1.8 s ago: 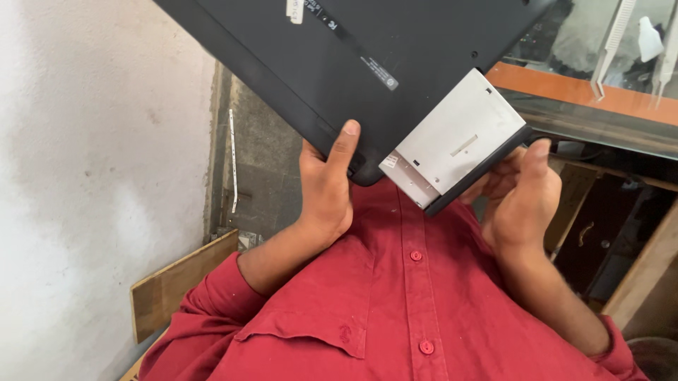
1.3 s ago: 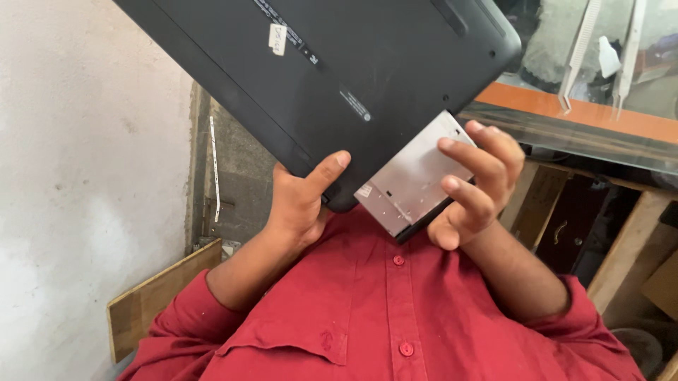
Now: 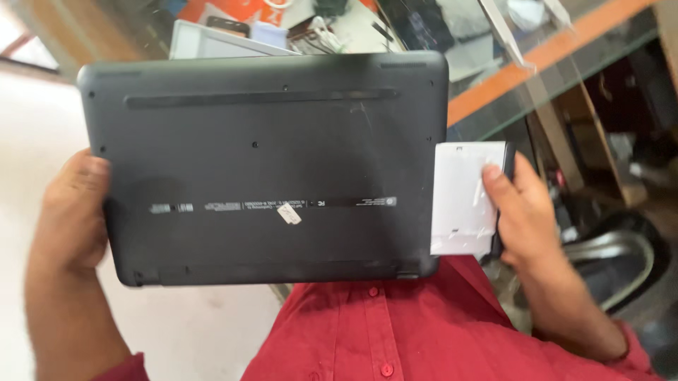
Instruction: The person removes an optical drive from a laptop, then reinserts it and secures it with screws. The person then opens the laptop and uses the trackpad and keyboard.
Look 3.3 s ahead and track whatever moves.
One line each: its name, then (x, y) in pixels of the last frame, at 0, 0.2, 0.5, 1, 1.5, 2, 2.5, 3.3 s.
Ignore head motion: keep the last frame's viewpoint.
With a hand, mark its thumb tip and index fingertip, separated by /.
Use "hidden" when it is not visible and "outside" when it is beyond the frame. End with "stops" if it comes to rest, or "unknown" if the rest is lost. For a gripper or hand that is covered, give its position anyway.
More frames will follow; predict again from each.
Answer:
black laptop: (267, 171) (263, 159) (253, 156) (253, 158) (256, 164) (263, 167) (320, 168) (273, 132)
silver optical drive: (471, 199) (466, 191) (451, 181) (447, 192) (436, 201) hidden hidden hidden
left hand: (96, 154)/(116, 147) (113, 148)/(107, 141) (102, 145)/(89, 128) (96, 144)/(80, 115) (101, 152)/(79, 117) (108, 150)/(86, 105) (113, 164)/(129, 138) (129, 200)/(144, 179)
right hand: (492, 168)/(480, 155) (488, 160)/(478, 148) (471, 146)/(460, 132) (475, 165)/(468, 156) (454, 164)/(436, 170) (471, 148)/(409, 161) (461, 188)/(452, 169) (529, 60)/(516, 69)

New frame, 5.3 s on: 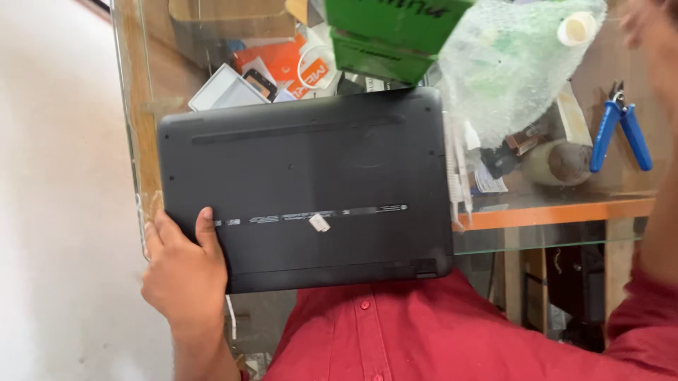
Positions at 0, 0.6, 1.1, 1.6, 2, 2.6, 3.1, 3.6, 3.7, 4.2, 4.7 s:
black laptop: (307, 190) (309, 203) (301, 206) (294, 183) stops
blue precision screwdriver: hidden hidden hidden hidden hidden hidden hidden hidden hidden (486, 137) (472, 128)
left hand: (206, 212)/(158, 215) (208, 222)/(170, 213) (204, 229)/(161, 208) (290, 221)/(269, 167) (424, 155)/(410, 146) (429, 149)/(420, 148) (420, 147)/(414, 142) (423, 150)/(422, 135) (424, 147)/(424, 136) (425, 143)/(428, 142) (428, 139)/(430, 141)

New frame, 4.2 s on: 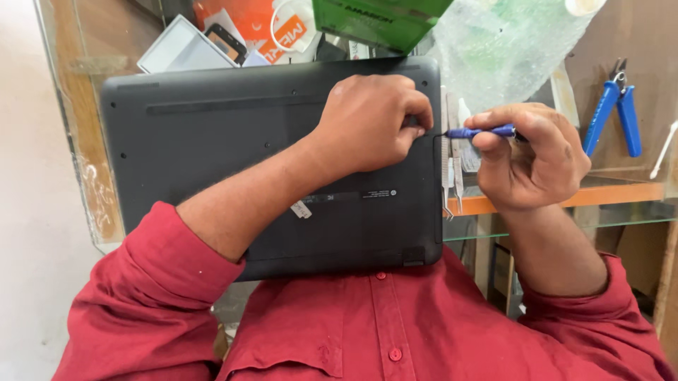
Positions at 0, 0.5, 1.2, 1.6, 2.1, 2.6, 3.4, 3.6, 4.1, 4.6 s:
blue precision screwdriver: (482, 132) (468, 121) (446, 132) (437, 127) (440, 126) (443, 124) (601, 34) (648, 7) outside outside
left hand: (416, 131)/(419, 130) (419, 126)/(421, 129) (417, 140)/(417, 129) (423, 140)/(417, 118) (414, 136)/(407, 118) (416, 135)/(400, 121) (414, 137)/(397, 121) (417, 134)/(396, 122) (415, 127)/(405, 121) (417, 129)/(406, 123)
right hand: (484, 127)/(531, 98) (468, 116)/(501, 88) (448, 131)/(458, 124) (446, 121)/(446, 107) (424, 136)/(430, 112) (435, 127)/(434, 113) (436, 126)/(430, 121) (441, 122)/(429, 115) outside outside

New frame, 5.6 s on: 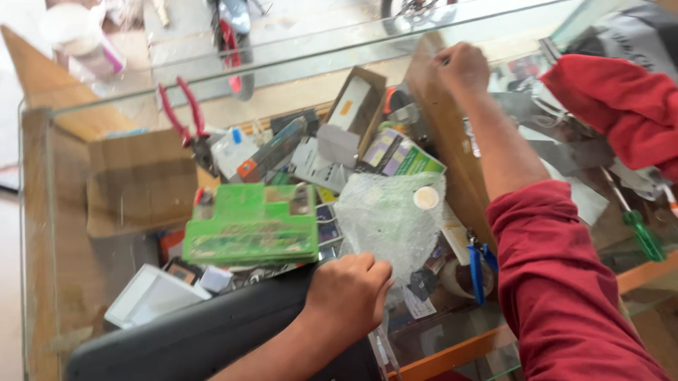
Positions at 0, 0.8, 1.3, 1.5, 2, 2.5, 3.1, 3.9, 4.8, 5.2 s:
blue precision screwdriver: hidden (464, 168) (422, 281) (431, 263) hidden hidden (437, 259) (448, 273) (269, 367) (253, 369)
small white round cap: (426, 198) (426, 198) (426, 198) (426, 198) (426, 198) (455, 204) stops
left hand: (388, 287)/(378, 284) (414, 304)/(406, 301) outside outside outside outside outside outside outside outside
right hand: (420, 49)/(425, 46) (447, 164)/(445, 162) (406, 276)/(405, 267) (406, 267)/(407, 255) (416, 215)/(427, 180) (443, 243)/(449, 229) (409, 259)/(413, 250) (428, 275)/(427, 268) (239, 379)/(243, 367) (224, 375)/(230, 367)

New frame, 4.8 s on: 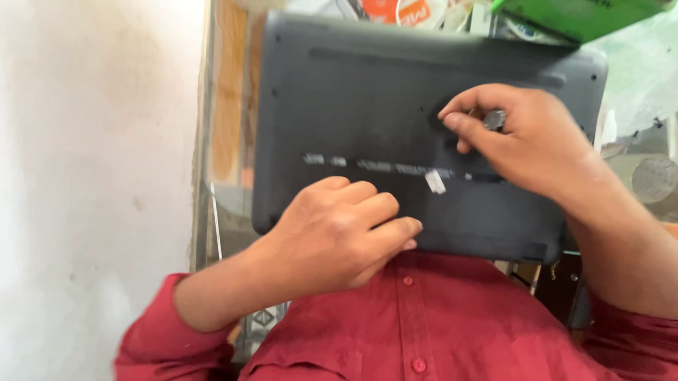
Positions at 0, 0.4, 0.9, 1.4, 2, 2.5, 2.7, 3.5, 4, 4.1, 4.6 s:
blue precision screwdriver: (494, 121) (463, 119) (462, 112) (534, 83) (444, 92) (431, 98) (452, 109) hidden hidden hidden hidden
left hand: (409, 247)/(407, 232) (373, 96)/(370, 90) (389, 68)/(391, 65) (394, 101)/(401, 91) (385, 102)/(410, 102) (384, 104)/(407, 106) (383, 109)/(398, 107) (410, 119)/(409, 100) (387, 116)/(383, 100) (380, 113)/(378, 96) (398, 118)/(396, 103)
right hand: (452, 119)/(447, 114) (422, 114)/(421, 112) (416, 119)/(417, 115) (490, 65)/(537, 11) (438, 87)/(465, 68) (435, 93)/(453, 84) (427, 108)/(428, 111) (424, 111)/(429, 87) (404, 115)/(392, 87) (400, 114)/(387, 88) (557, 127)/(570, 104)

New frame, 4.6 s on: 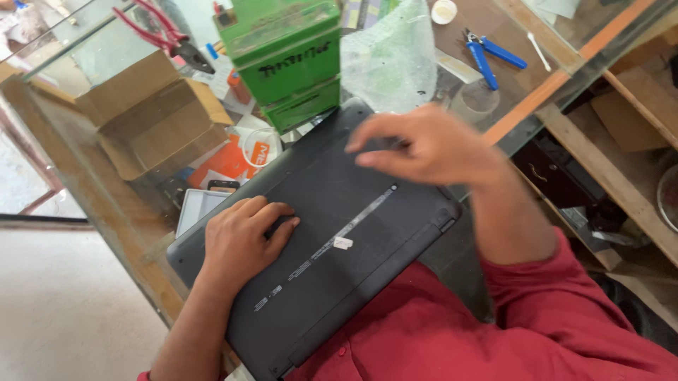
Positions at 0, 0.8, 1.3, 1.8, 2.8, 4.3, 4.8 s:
blue precision screwdriver: hidden (385, 129) (239, 192) (211, 222) (193, 243) (187, 277) hidden
left hand: (296, 221)/(288, 215) (154, 194)/(157, 182) (178, 243)/(174, 229) (173, 244)/(176, 233) (218, 295)/(194, 282) (225, 273)/(205, 262) (224, 273)/(207, 262)
right hand: (369, 151)/(362, 135) (358, 136)/(356, 132) (225, 220)/(226, 211) (201, 244)/(198, 241) (193, 233)/(167, 222) (198, 274)/(156, 281) (195, 288)/(159, 295)

